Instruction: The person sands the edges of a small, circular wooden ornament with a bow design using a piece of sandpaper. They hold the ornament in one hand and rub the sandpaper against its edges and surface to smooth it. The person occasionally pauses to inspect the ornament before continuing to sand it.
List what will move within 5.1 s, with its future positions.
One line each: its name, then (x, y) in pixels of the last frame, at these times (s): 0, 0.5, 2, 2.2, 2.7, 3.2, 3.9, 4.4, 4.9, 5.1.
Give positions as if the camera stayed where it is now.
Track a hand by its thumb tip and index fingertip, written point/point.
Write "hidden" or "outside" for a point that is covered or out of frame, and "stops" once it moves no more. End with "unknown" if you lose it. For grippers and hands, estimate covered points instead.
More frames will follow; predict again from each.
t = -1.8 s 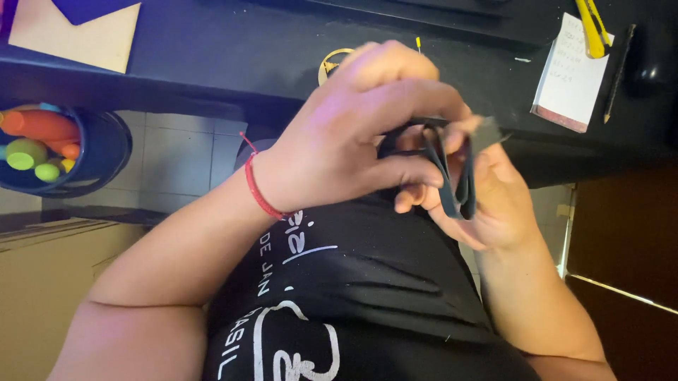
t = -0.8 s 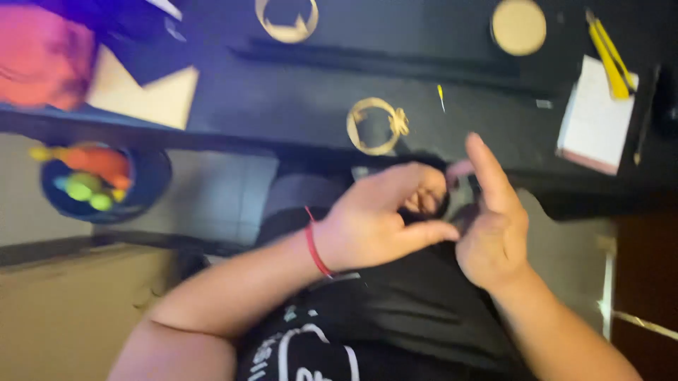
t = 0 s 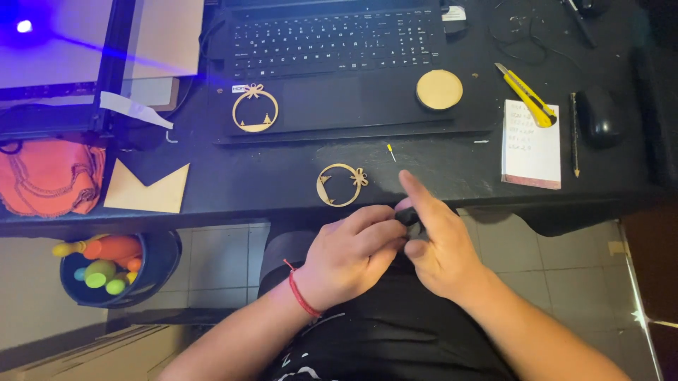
dark gray sandpaper strip: (408, 217) (389, 215) (365, 255) (371, 244) (375, 236) (374, 206) (399, 173) (364, 176) (364, 190) (369, 191)
left hand: (390, 240)/(402, 233) (384, 227)/(383, 192) (369, 220)/(367, 224) (368, 212)/(368, 217) (358, 218)/(370, 192) (356, 206)/(367, 172) (354, 202)/(338, 157) (346, 213)/(337, 166) stops
right hand: (417, 249)/(405, 178) (412, 215)/(437, 162) (376, 268)/(367, 255) (382, 261)/(373, 243) (381, 263)/(379, 245) (385, 215)/(386, 207) (405, 185)/(403, 165) (377, 181)/(362, 175) (367, 189)/(354, 187) (387, 197)/(366, 195)

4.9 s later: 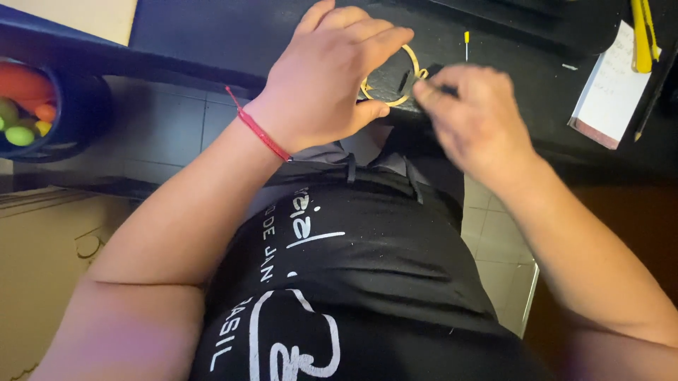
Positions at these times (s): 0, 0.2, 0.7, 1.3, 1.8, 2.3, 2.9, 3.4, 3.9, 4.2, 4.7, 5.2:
wooden ring ornament with bow: (390, 74) (389, 73) (390, 73) (392, 72) (393, 72) (394, 73) (395, 71) (396, 71) (406, 77) stops
dark gray sandpaper strip: (426, 89) (422, 92) (420, 81) (416, 89) (423, 86) (419, 93) (413, 92) (456, 70) (433, 72) (435, 86) (430, 89) (436, 89)
left hand: (387, 115)/(406, 38) (386, 113)/(406, 35) (385, 114)/(407, 36) (386, 112)/(408, 37) (386, 112)/(408, 36) (387, 114)/(409, 38) (388, 111)/(408, 34) (363, 97)/(405, 57) (397, 113)/(421, 51) (397, 115)/(420, 53) (395, 115)/(421, 52) (397, 114)/(426, 49)
right hand: (428, 87)/(417, 80) (438, 107)/(419, 96) (425, 97)/(412, 80) (435, 111)/(413, 94) (429, 103)/(410, 85) (437, 108)/(417, 96) (434, 103)/(409, 92) (480, 87)/(462, 73) (444, 84)/(436, 71) (432, 86)/(434, 94) (445, 106)/(426, 91) (450, 104)/(423, 87)

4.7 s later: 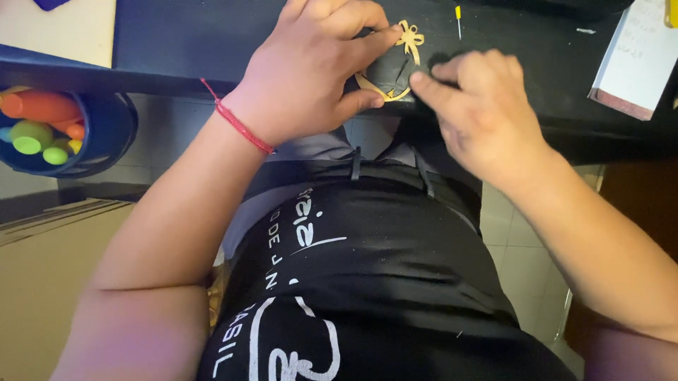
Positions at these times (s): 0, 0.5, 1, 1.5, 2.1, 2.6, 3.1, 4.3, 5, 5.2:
wooden ring ornament with bow: (388, 68) (389, 65) (388, 67) (399, 62) (400, 68) (397, 66) (398, 65) (404, 65) stops
dark gray sandpaper strip: (420, 76) (423, 77) (427, 69) (471, 52) (432, 57) (437, 61) (449, 40) (433, 70) (433, 80) (434, 77)
left hand: (380, 109)/(399, 38) (382, 108)/(404, 35) (381, 108)/(402, 37) (413, 114)/(395, 33) (401, 109)/(410, 31) (401, 111)/(402, 29) (400, 110)/(403, 29) (404, 107)/(403, 33) (411, 128)/(404, 29) (363, 89)/(405, 30)
right hand: (439, 93)/(413, 79) (441, 91)/(406, 76) (443, 93)/(412, 71) (496, 69)/(477, 53) (461, 82)/(428, 56) (444, 87)/(433, 61) (457, 54)/(449, 32) (444, 94)/(438, 67) (457, 107)/(440, 80) (461, 98)/(440, 77)

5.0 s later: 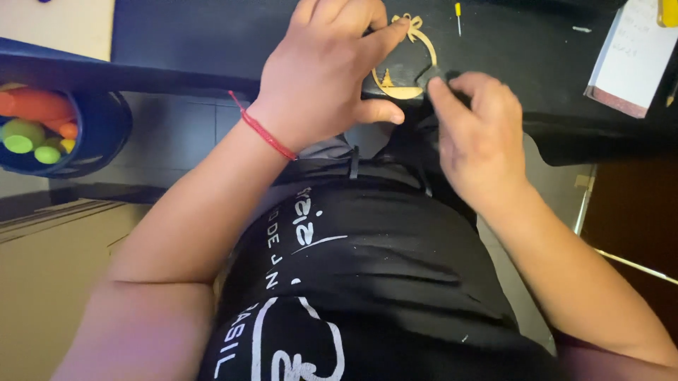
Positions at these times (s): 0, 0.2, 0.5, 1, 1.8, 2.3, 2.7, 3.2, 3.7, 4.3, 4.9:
wooden ring ornament with bow: (405, 62) (405, 62) (415, 59) (422, 66) (421, 68) (420, 67) (418, 64) (415, 65) (429, 66) (480, 84) (522, 102)
dark gray sandpaper strip: (432, 78) (433, 76) (465, 65) (452, 62) (426, 93) (422, 96) (402, 88) (401, 100) (488, 78) (612, 91) (564, 76)
left hand: (411, 127)/(404, 27) (363, 88)/(405, 28) (413, 112)/(379, 62) (409, 110)/(426, 41) (408, 115)/(425, 41) (396, 118)/(425, 39) (376, 105)/(421, 38) (377, 105)/(420, 35) (372, 101)/(406, 58) (455, 103)/(463, 81) (508, 118)/(512, 108)
right hand: (456, 106)/(440, 78) (460, 97)/(440, 76) (489, 84)/(476, 63) (471, 81)/(458, 60) (449, 113)/(426, 91) (449, 123)/(424, 100) (428, 118)/(402, 93) (437, 121)/(404, 105) (511, 97)/(497, 78) (639, 108)/(661, 68) (592, 98)/(592, 92)

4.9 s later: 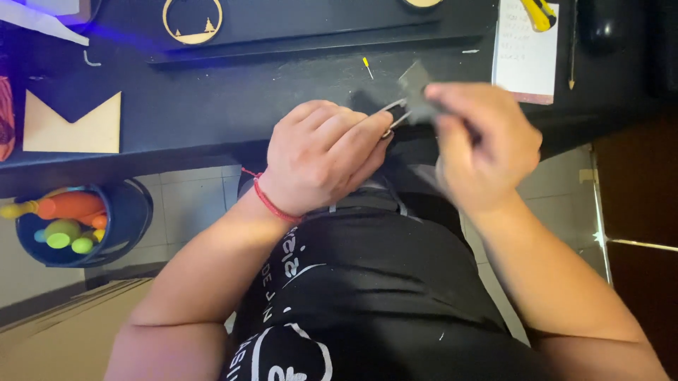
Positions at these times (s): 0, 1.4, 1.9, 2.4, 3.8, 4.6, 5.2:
wooden ring ornament with bow: (390, 116) (406, 109) (402, 103) (395, 93) (461, 83) (445, 88) (352, 148)
dark gray sandpaper strip: (422, 93) (504, 51) (440, 109) (422, 144) (434, 187) (420, 187) (432, 145)
left hand: (385, 129)/(385, 122) (380, 107)/(388, 113) (364, 86)/(379, 126) (356, 79)/(372, 117) (422, 134)/(413, 130) (394, 96)/(392, 10) (340, 134)/(377, 78)
right hand: (449, 103)/(441, 99) (536, 46)/(550, 36) (473, 102)/(473, 87) (439, 114)/(440, 106) (438, 133)/(431, 148) (421, 140)/(416, 139) (430, 107)/(425, 106)

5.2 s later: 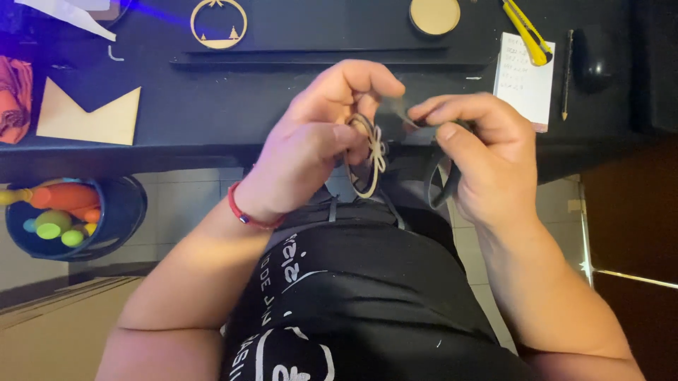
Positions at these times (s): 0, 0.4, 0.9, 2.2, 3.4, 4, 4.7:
wooden ring ornament with bow: (364, 156) (352, 168) (361, 160) (339, 106) (360, 116) (376, 112) (387, 115)
dark gray sandpaper strip: (436, 159) (412, 155) (397, 129) (441, 102) (382, 116) (400, 101) hidden
left hand: (355, 142)/(392, 94) (387, 112)/(385, 120) (384, 81)/(392, 98) (282, 102)/(381, 69) (331, 107)/(394, 81) (358, 113)/(404, 86) (371, 131)/(411, 90)
right hand: (437, 124)/(432, 123) (441, 156)/(417, 163) (412, 119)/(422, 111) (442, 95)/(474, 75) (391, 112)/(401, 125) (403, 97)/(413, 113) (383, 121)/(413, 142)

